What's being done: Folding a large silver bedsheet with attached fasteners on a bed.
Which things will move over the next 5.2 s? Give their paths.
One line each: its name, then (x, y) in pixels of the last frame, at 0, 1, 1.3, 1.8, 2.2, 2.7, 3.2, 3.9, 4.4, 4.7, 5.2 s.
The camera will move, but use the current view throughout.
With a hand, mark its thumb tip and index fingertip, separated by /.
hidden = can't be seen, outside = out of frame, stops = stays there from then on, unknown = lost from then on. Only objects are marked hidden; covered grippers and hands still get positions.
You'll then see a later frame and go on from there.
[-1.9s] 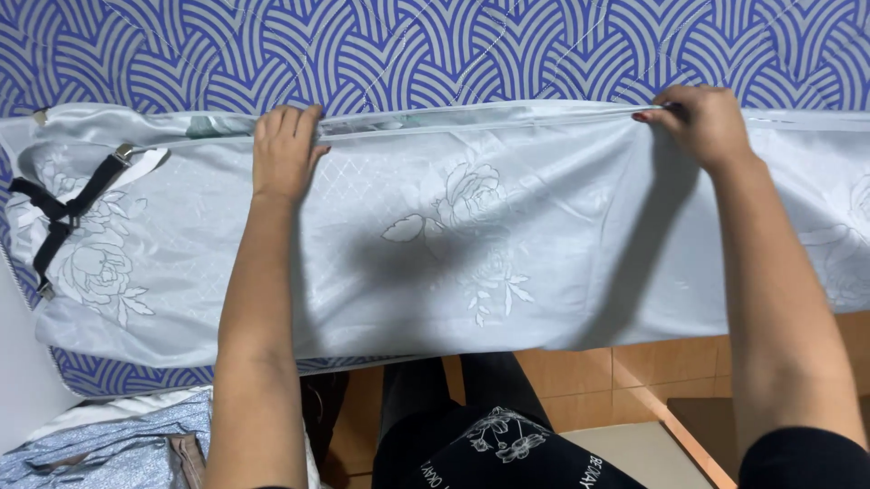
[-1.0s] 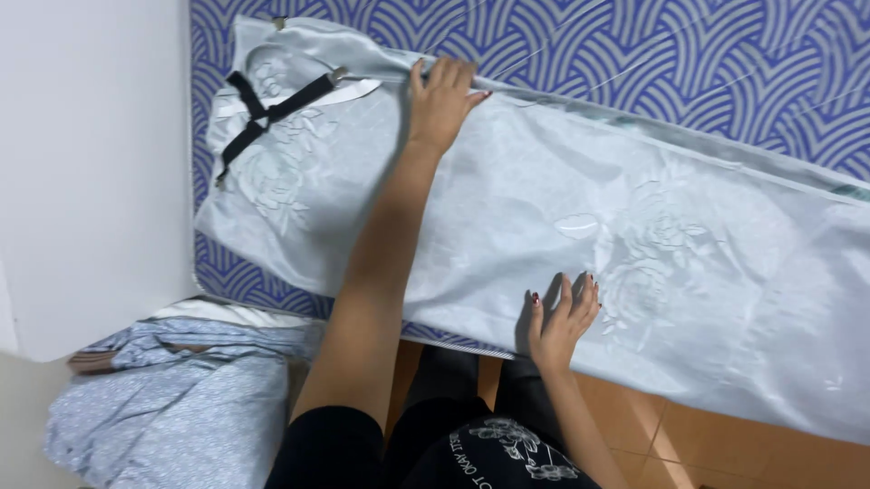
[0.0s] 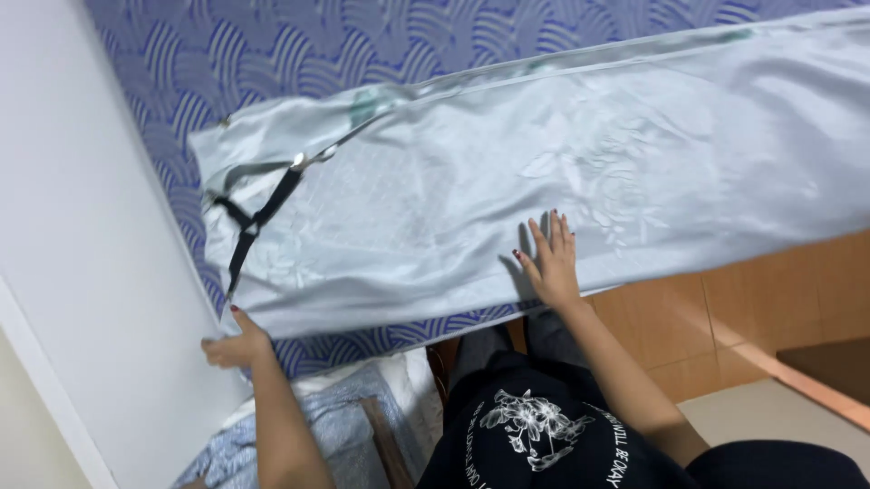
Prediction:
silver bedsheet with attached fasteners: (557, 187) (655, 127) (655, 127) (655, 127) (655, 127) (655, 127) outside outside outside outside outside
left hand: (236, 308)/(204, 333) (572, 251)/(594, 212) outside outside outside outside outside outside outside outside outside
right hand: (518, 254)/(532, 219) outside outside outside outside outside outside outside outside outside outside

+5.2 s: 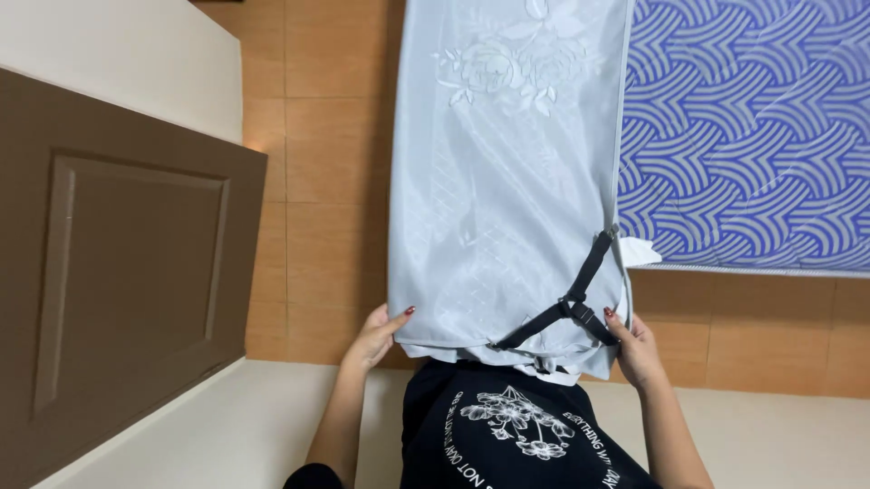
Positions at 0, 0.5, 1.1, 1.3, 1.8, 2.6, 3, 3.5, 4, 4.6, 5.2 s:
silver bedsheet with attached fasteners: (510, 163) (531, 168) (545, 169) (552, 119) (530, 96) (537, 151) (538, 155) (554, 126) (593, 123) (572, 62) (543, 57)
left hand: (408, 313)/(413, 301) (417, 337)/(422, 331) (416, 286)/(412, 263) (411, 154)/(415, 135) (431, 188)/(404, 179) (437, 271)/(435, 271) (440, 195)/(431, 203) (446, 166)/(442, 157) (394, 261)/(394, 239) (403, 115)/(402, 105) (443, 86)/(416, 79)
right hand: (610, 315)/(602, 312) (634, 343)/(625, 339) (669, 300)/(657, 297) (724, 167)/(695, 179) (620, 209)/(638, 210) (620, 292)/(625, 292) (641, 200)/(655, 196) (651, 178)/(658, 181) (817, 279)/(844, 261) (768, 135)/(778, 124) (621, 92)/(665, 69)

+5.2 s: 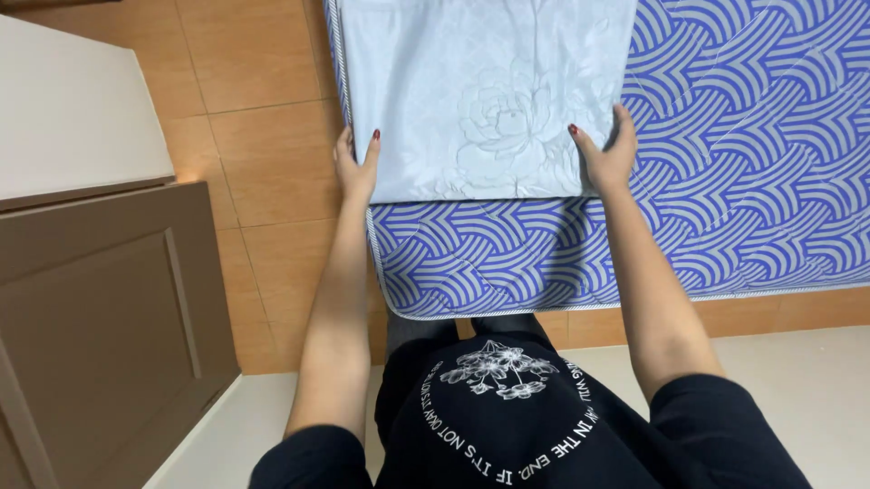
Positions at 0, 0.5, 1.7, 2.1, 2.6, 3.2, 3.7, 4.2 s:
silver bedsheet with attached fasteners: (485, 98) (492, 92) (503, 214) (503, 214) (536, 270) (501, 174) (496, 133) (502, 149)
left hand: (379, 138)/(348, 129) (380, 144)/(358, 155) (397, 241)/(374, 238) (393, 237)/(390, 231) (377, 400)/(373, 391) (347, 145)/(330, 110) (384, 168)/(356, 161) (392, 213)/(382, 196)
right hand: (574, 134)/(619, 106) (592, 137)/(597, 143) (608, 222)/(616, 212) (598, 229)/(603, 216) (678, 395)/(702, 372) (662, 130)/(706, 112) (580, 179)/(638, 162) (582, 221)/(593, 209)

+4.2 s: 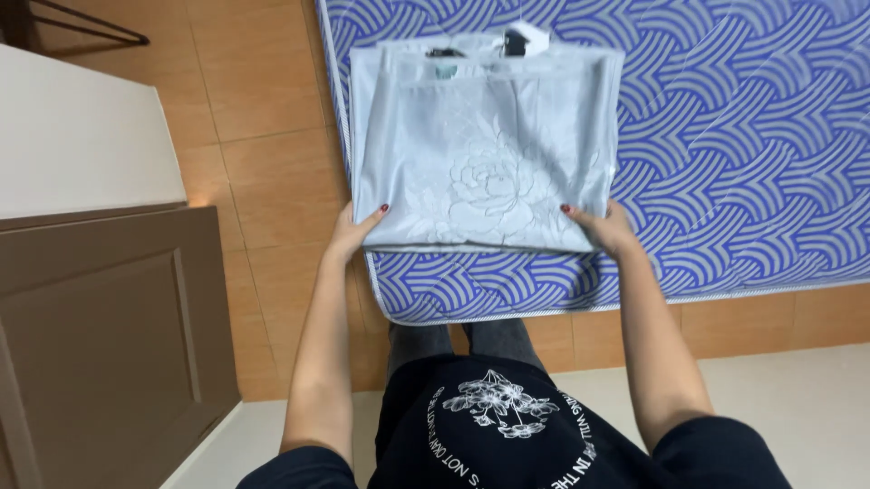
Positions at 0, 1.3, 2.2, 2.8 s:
silver bedsheet with attached fasteners: (485, 147) (446, 339) (467, 415) (469, 393)
left hand: (383, 210)/(375, 196) (352, 375)/(349, 361) (408, 425)/(404, 415) (408, 398)/(407, 389)
right hand: (565, 212)/(578, 203) (529, 360)/(535, 344) (522, 429)/(526, 416) (522, 406)/(523, 395)

